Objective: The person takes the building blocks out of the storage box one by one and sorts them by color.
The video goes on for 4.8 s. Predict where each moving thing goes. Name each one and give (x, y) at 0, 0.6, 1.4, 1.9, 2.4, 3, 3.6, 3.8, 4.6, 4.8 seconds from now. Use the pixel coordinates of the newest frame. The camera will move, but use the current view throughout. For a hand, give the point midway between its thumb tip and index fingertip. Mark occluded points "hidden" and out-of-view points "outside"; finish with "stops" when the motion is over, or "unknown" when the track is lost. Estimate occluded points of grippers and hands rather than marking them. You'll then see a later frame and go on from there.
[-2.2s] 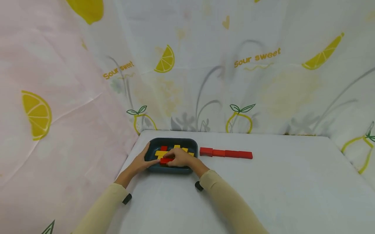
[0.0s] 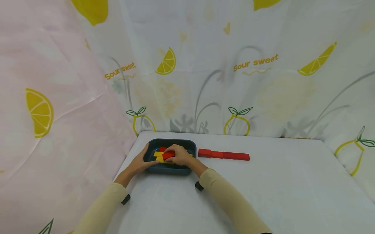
red rectangular block: (169, 155) (171, 155) (177, 151) (188, 148) (204, 148) (229, 150) (244, 152) (247, 154) (256, 157) (256, 157)
right hand: (161, 157) (163, 157) (170, 153) (180, 151) (197, 151) (222, 152) (237, 154) (240, 155) (249, 159) (249, 159)

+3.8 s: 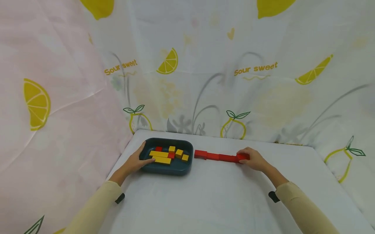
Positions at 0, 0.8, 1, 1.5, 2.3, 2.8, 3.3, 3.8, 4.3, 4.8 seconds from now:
red rectangular block: (243, 157) (251, 160) (251, 160) (252, 161) (250, 161) stops
right hand: (236, 158) (245, 162) (245, 162) (245, 163) (244, 162) stops

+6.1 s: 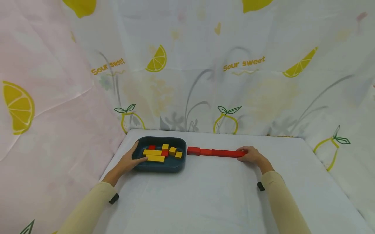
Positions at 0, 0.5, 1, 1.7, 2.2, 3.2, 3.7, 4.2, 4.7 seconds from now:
right hand: (235, 156) (235, 156) (235, 156) (235, 156) (236, 154) (205, 135) (172, 141) (157, 152) (157, 152)

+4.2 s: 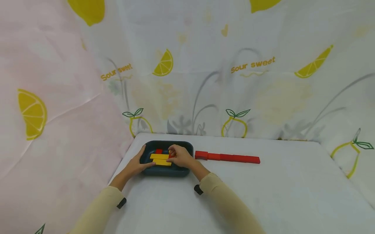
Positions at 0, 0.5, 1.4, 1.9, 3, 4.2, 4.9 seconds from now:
right hand: (164, 155) (164, 156) (165, 157) (166, 159) (161, 160) (158, 163) (158, 163)

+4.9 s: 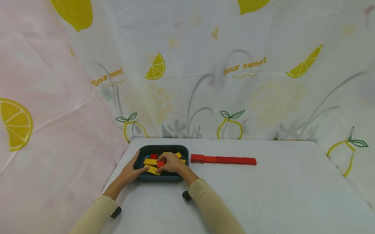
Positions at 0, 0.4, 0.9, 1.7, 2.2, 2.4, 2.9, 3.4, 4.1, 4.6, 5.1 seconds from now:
red cube block: (161, 164) (161, 164) (160, 165) (186, 159) (227, 141) (238, 141) (252, 147) (260, 155) (260, 160) stops
right hand: (153, 168) (152, 168) (152, 169) (179, 160) (220, 144) (230, 145) (246, 150) (255, 158) (255, 163) stops

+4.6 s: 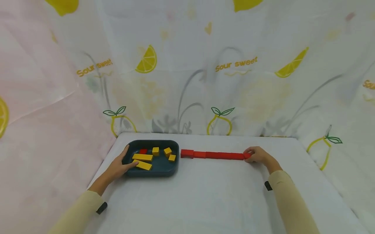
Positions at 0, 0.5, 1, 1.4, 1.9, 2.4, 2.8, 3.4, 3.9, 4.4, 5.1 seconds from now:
right hand: (243, 158) (243, 158) (243, 159) (242, 159) (242, 159) (242, 159) (242, 159) (243, 158) (243, 158) (224, 138) (153, 150)

